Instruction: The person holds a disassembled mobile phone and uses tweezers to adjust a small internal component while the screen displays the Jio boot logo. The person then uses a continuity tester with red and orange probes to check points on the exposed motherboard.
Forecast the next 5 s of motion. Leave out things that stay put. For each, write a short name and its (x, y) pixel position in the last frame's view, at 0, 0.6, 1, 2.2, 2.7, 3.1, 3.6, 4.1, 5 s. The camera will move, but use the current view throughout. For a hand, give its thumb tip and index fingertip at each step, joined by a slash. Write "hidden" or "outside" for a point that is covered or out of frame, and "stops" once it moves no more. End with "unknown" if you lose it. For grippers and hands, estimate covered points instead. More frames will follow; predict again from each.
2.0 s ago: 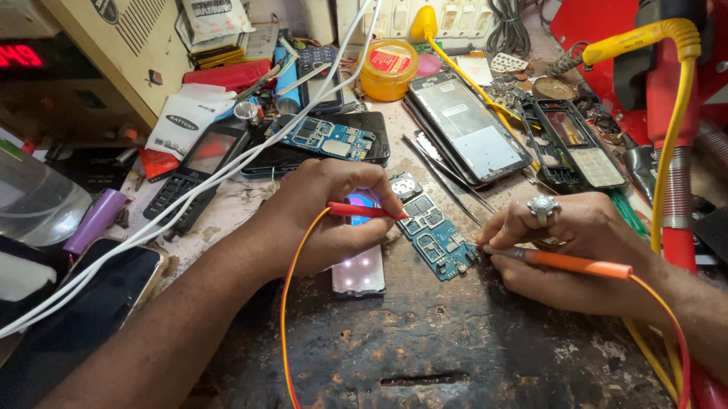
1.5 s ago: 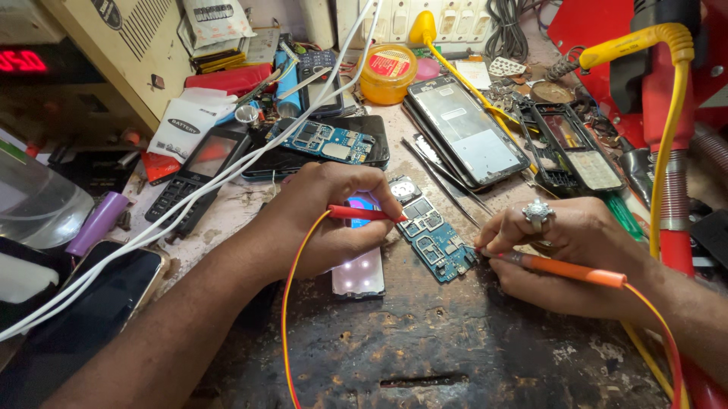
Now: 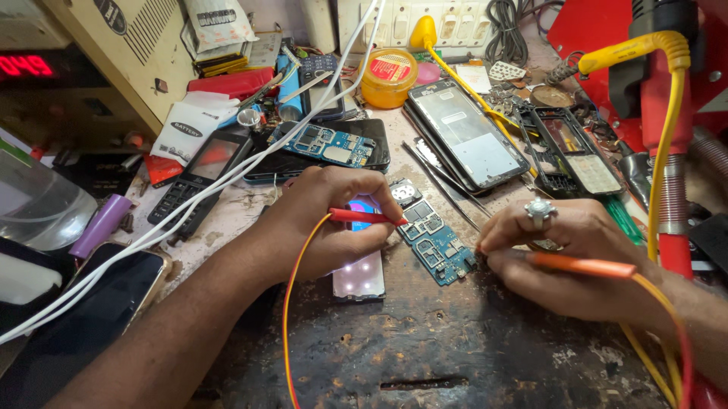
red tester probe: (364, 217) (366, 217) (368, 219) (361, 227) (355, 230) stops
orange tester probe with LED: (569, 265) hidden hidden (560, 214) (546, 223) (537, 227) stops
left hand: (384, 234)/(393, 223) (386, 236)/(395, 224) (385, 237)/(393, 224) (382, 244)/(392, 229) (380, 247)/(387, 231) stops
right hand: (504, 263)/(502, 253) (552, 331)/(533, 358) (524, 337)/(520, 363) (518, 246)/(509, 229) (507, 253)/(495, 237) stops

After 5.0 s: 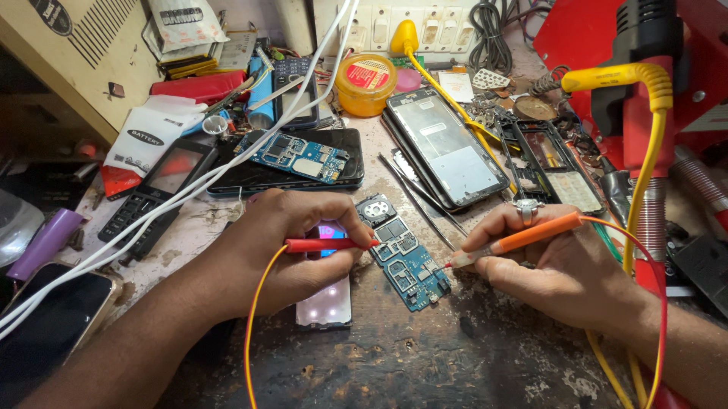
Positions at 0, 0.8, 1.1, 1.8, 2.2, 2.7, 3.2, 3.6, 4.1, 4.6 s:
red tester probe: (326, 244) (327, 243) (328, 243) (329, 242) (331, 242) (333, 241) (334, 241) (334, 241) (387, 305) hidden
orange tester probe with LED: (518, 240) (520, 238) (520, 238) (527, 260) (521, 286) (517, 311) (524, 302) (523, 298) (536, 283) (506, 348)
left hand: (351, 263)/(361, 248) (354, 261)/(363, 246) (354, 260)/(363, 245) (353, 260)/(365, 246) (353, 262)/(363, 247) (358, 262)/(366, 246) (357, 262)/(368, 244) (361, 261)/(366, 245) (424, 308)/(429, 284) (458, 352)/(451, 353)
right hand: (484, 270)/(473, 253) (484, 267)/(475, 246) (484, 266)/(473, 249) (485, 275)/(475, 263) (476, 289)/(476, 270) (475, 299)/(470, 282) (480, 295)/(477, 276) (481, 298)/(480, 283) (486, 282)/(485, 241) (483, 377)/(479, 343)

